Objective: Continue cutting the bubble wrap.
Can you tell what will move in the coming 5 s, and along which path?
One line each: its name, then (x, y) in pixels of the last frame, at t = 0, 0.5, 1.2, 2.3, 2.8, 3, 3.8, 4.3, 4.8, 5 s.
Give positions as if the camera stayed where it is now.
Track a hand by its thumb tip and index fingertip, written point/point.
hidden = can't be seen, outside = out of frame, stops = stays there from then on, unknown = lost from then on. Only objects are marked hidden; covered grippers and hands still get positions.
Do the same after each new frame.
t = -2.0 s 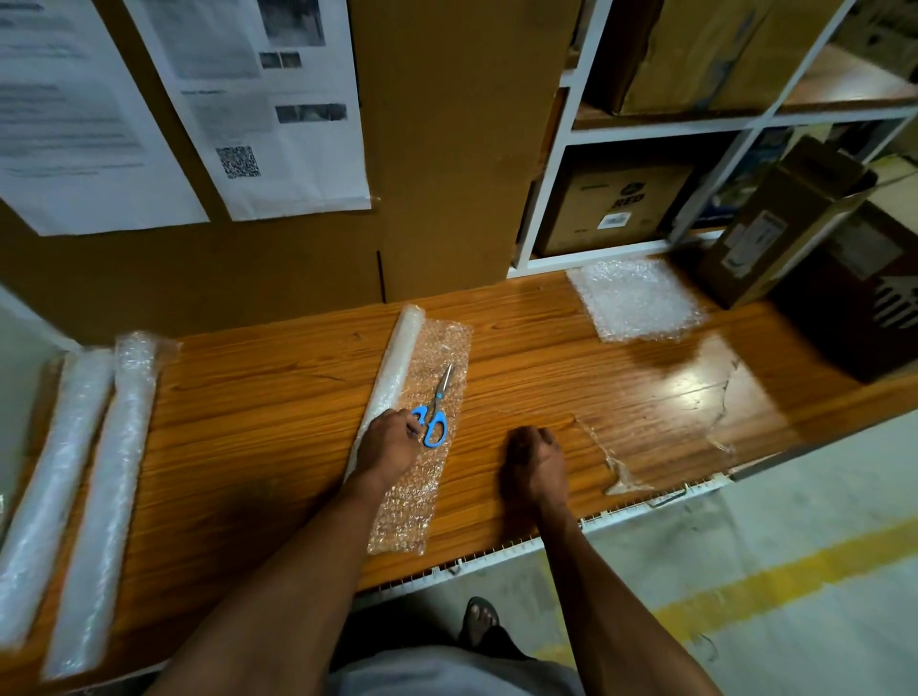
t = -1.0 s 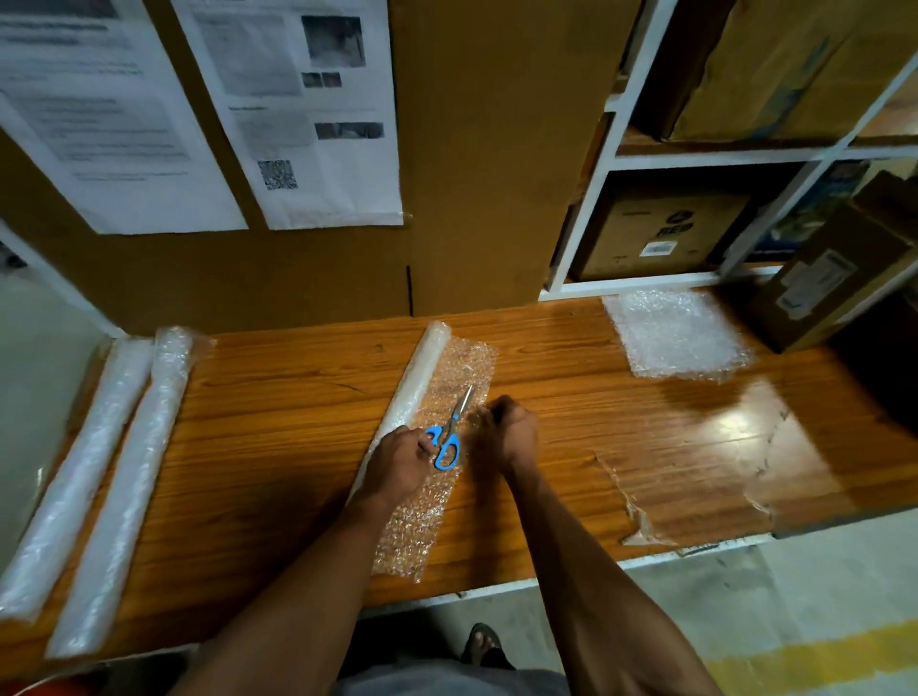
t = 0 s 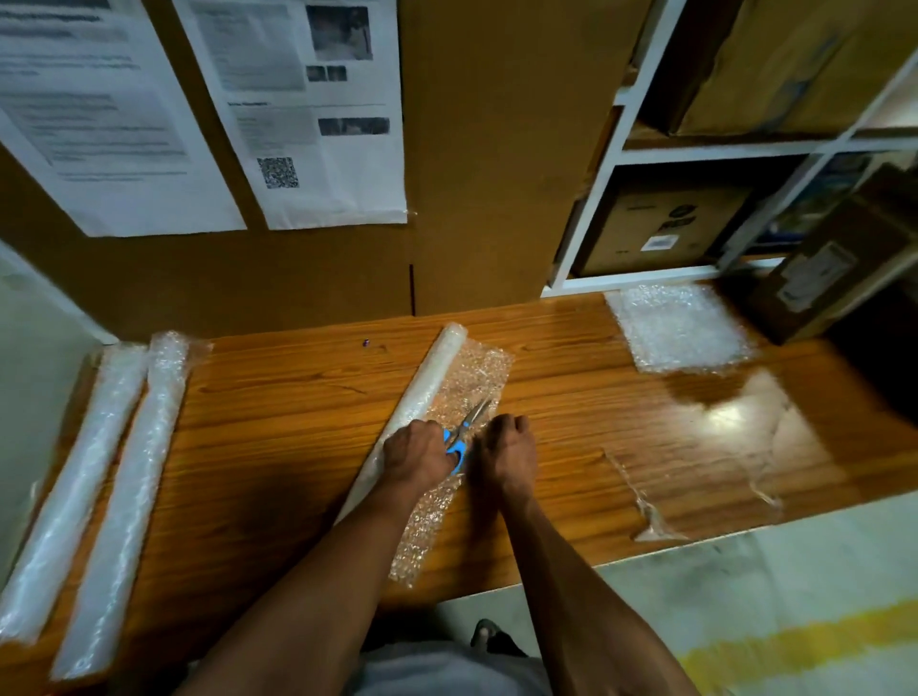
blue-handled scissors: (462, 433) (439, 424) (414, 392) (438, 401) (401, 424) (375, 421) (427, 537) (421, 611) (433, 592) (437, 583)
bubble wrap roll with loose end: (416, 412) (423, 442) (424, 418) (430, 415) (419, 414) stops
left hand: (458, 448)/(433, 435) (458, 440)/(450, 451) (441, 413)/(429, 420) (439, 423)/(442, 427) (413, 457)/(409, 454) (393, 450)/(386, 454) (441, 548)/(439, 560) (434, 627)/(424, 652) (448, 604)/(445, 613) (448, 601)/(445, 608)
right hand: (477, 439)/(494, 437) (483, 465)/(495, 442) (538, 442)/(554, 438) (521, 478)/(538, 432) (475, 497)/(494, 446) (506, 487)/(522, 439) (473, 532)/(471, 519) (472, 542)/(473, 530) (478, 533)/(469, 524) (475, 549)/(473, 533)

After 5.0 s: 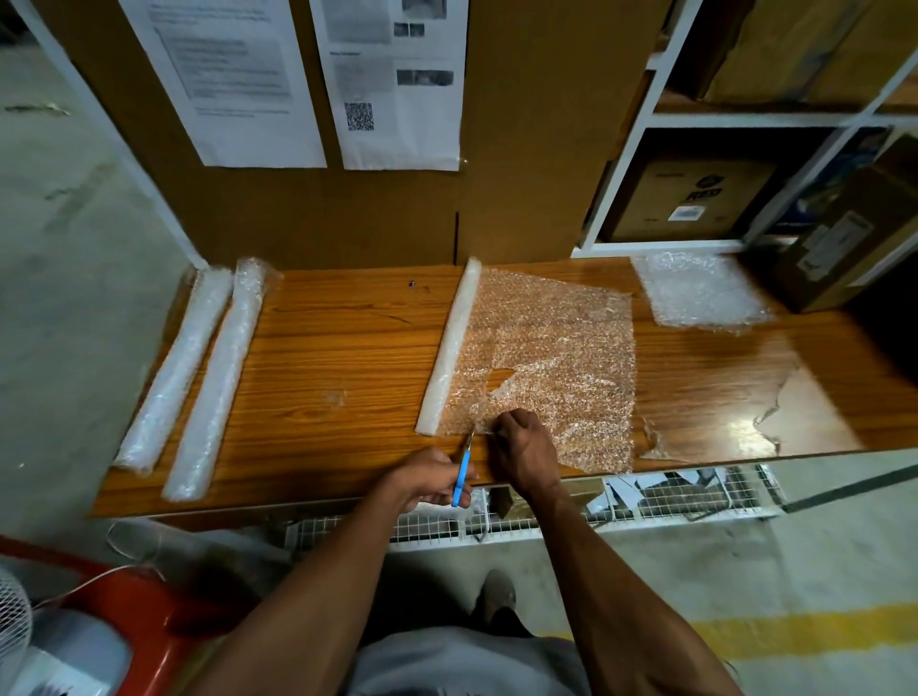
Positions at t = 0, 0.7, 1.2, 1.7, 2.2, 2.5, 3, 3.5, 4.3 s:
blue-handled scissors: (465, 462) (476, 452) (482, 439) (485, 430) (486, 425) (486, 422) (493, 407) (498, 395) (505, 392)
left hand: (473, 475)/(471, 484) (486, 467)/(481, 473) (491, 457)/(488, 461) (494, 446)/(482, 444) (505, 434)/(497, 439) (497, 434)/(494, 450) (514, 397)/(499, 426) (511, 391)/(507, 411) (511, 400)/(507, 412)
right hand: (498, 446)/(497, 433) (499, 440)/(500, 430) (504, 442)/(502, 423) (503, 442)/(500, 419) (510, 446)/(512, 430) (512, 423)/(525, 413) (527, 393)/(531, 369) (520, 396)/(524, 362) (527, 381)/(526, 362)

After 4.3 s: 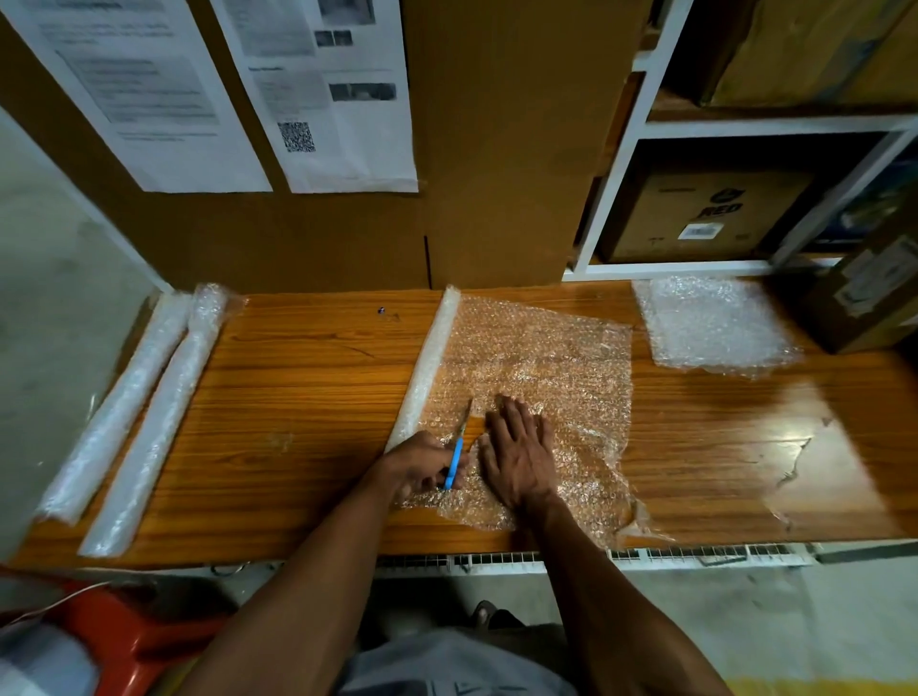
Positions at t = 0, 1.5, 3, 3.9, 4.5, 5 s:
blue-handled scissors: (459, 448) (472, 430) (485, 398) (480, 393) (484, 377) (492, 366)
left hand: (464, 459)/(460, 471) (477, 439)/(478, 450) (493, 406)/(493, 414) (482, 401)/(486, 409) (491, 392)/(489, 399) (498, 376)/(499, 384)
right hand: (486, 436)/(492, 409) (497, 409)/(508, 384) (499, 417)/(515, 379) (498, 404)/(510, 370) (503, 390)/(515, 371) (496, 384)/(509, 358)

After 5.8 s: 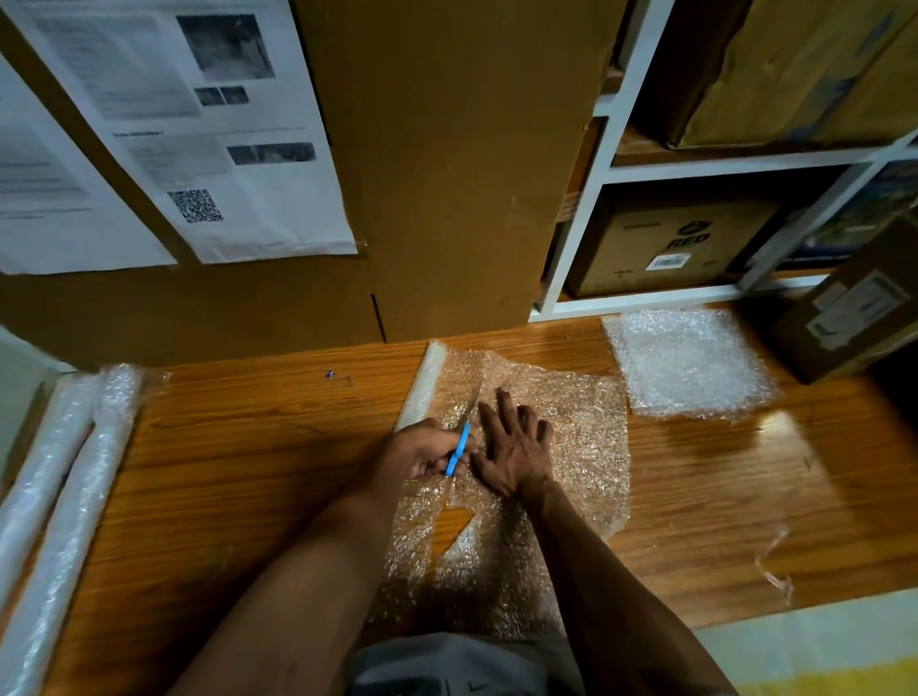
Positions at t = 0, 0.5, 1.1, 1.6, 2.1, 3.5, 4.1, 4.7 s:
blue-handled scissors: (463, 435) (465, 434) (471, 422) (470, 420) (476, 414) (471, 383) (473, 415) (460, 417)
left hand: (473, 447)/(467, 460) (477, 450)/(470, 462) (481, 433)/(479, 445) (476, 435)/(471, 441) (481, 419)/(486, 428) (492, 394)/(479, 402) (474, 455)/(464, 451) (447, 464)/(438, 439)
right hand: (462, 443)/(484, 402) (473, 441)/(493, 403) (484, 435)/(495, 402) (492, 435)/(508, 399) (493, 437)/(508, 400) (492, 435)/(509, 399) (480, 397)/(479, 409) (468, 406)/(471, 415)

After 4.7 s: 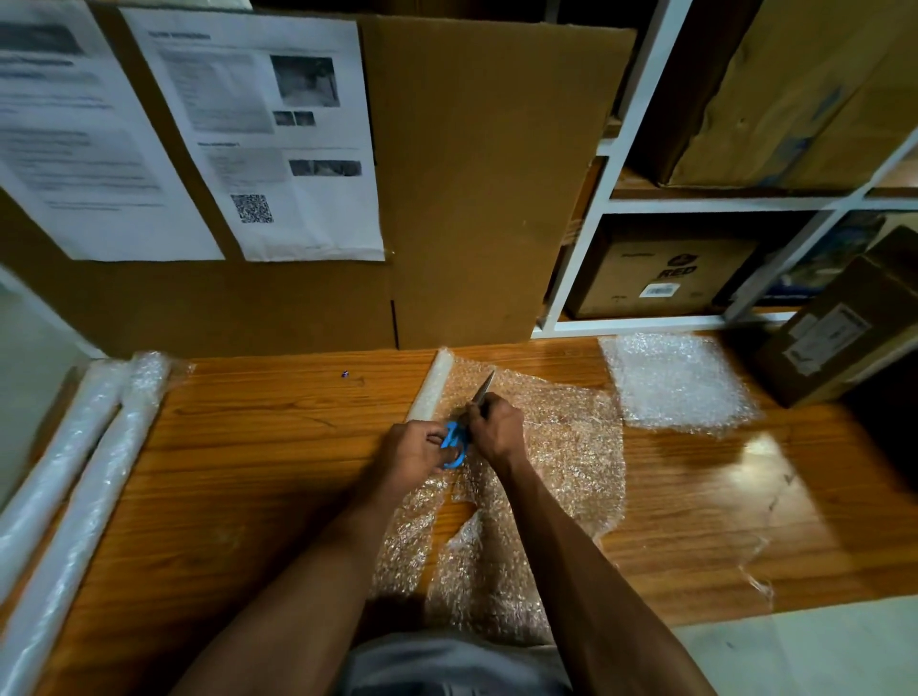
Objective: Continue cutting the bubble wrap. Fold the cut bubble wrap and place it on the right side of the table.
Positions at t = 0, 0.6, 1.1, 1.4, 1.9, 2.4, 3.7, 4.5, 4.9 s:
blue-handled scissors: (465, 420) (447, 435) (440, 433) (429, 451) stops
cut bubble wrap sheet: (531, 495) (531, 495) (525, 497) (526, 501) (522, 506) (528, 505) (523, 446) (565, 462) (617, 459)
left hand: (453, 458)/(445, 436) (433, 461)/(426, 446) (461, 474)/(468, 456) (482, 501)/(490, 484) (487, 481)/(477, 455) (506, 471)/(479, 447) (457, 403)/(453, 401) (514, 431)/(506, 399) (582, 413)/(579, 402)
right hand: (475, 405)/(477, 414) (484, 444)/(480, 446) (545, 490)/(556, 473) (605, 530)/(621, 503) (610, 502)/(619, 506) (621, 480)/(637, 465) (640, 437)/(634, 415) (668, 420)/(662, 429) (725, 379)/(723, 390)

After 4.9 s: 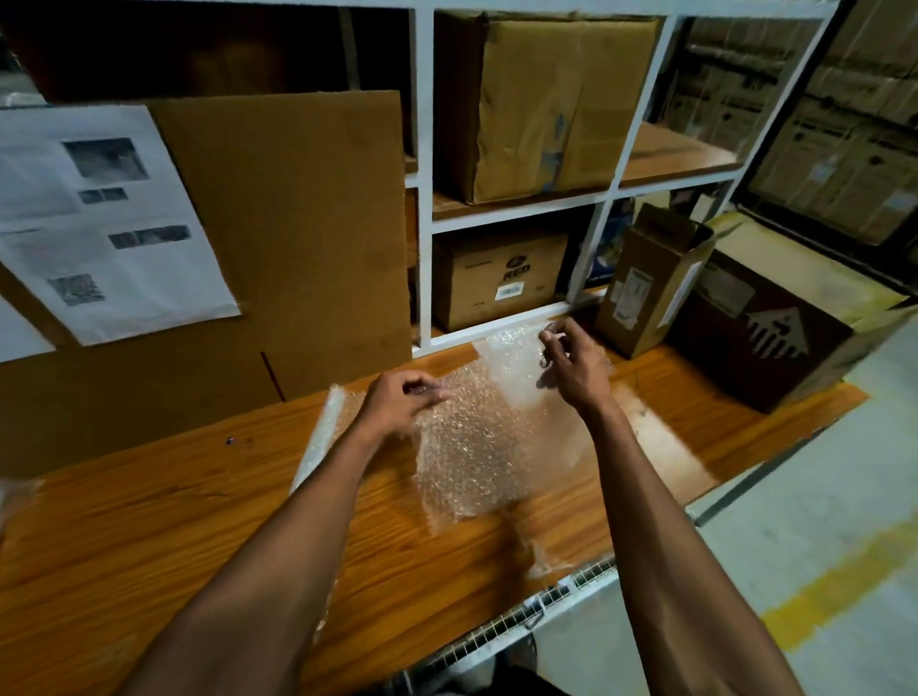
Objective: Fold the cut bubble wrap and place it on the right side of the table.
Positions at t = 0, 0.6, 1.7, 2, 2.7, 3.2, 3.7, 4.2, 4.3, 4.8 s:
cut bubble wrap sheet: (495, 431) (546, 388) (538, 367) (542, 363) (541, 365) (542, 359) stops
left hand: (449, 396)/(446, 389) (517, 342)/(510, 339) (492, 330)/(486, 325) (538, 337)/(527, 326) (547, 351)/(514, 331) (564, 391)/(550, 361) (556, 391)/(552, 365) (557, 387)/(553, 362) (550, 388)/(551, 361) (508, 400)/(500, 387)
right hand: (545, 335)/(547, 344) (594, 326)/(594, 328) (582, 286)/(572, 294) (555, 329)/(549, 316) (562, 327)/(566, 315) (566, 390)/(567, 352) (578, 385)/(575, 358) (576, 371)/(573, 354) (578, 373)/(576, 356) (537, 401)/(535, 383)

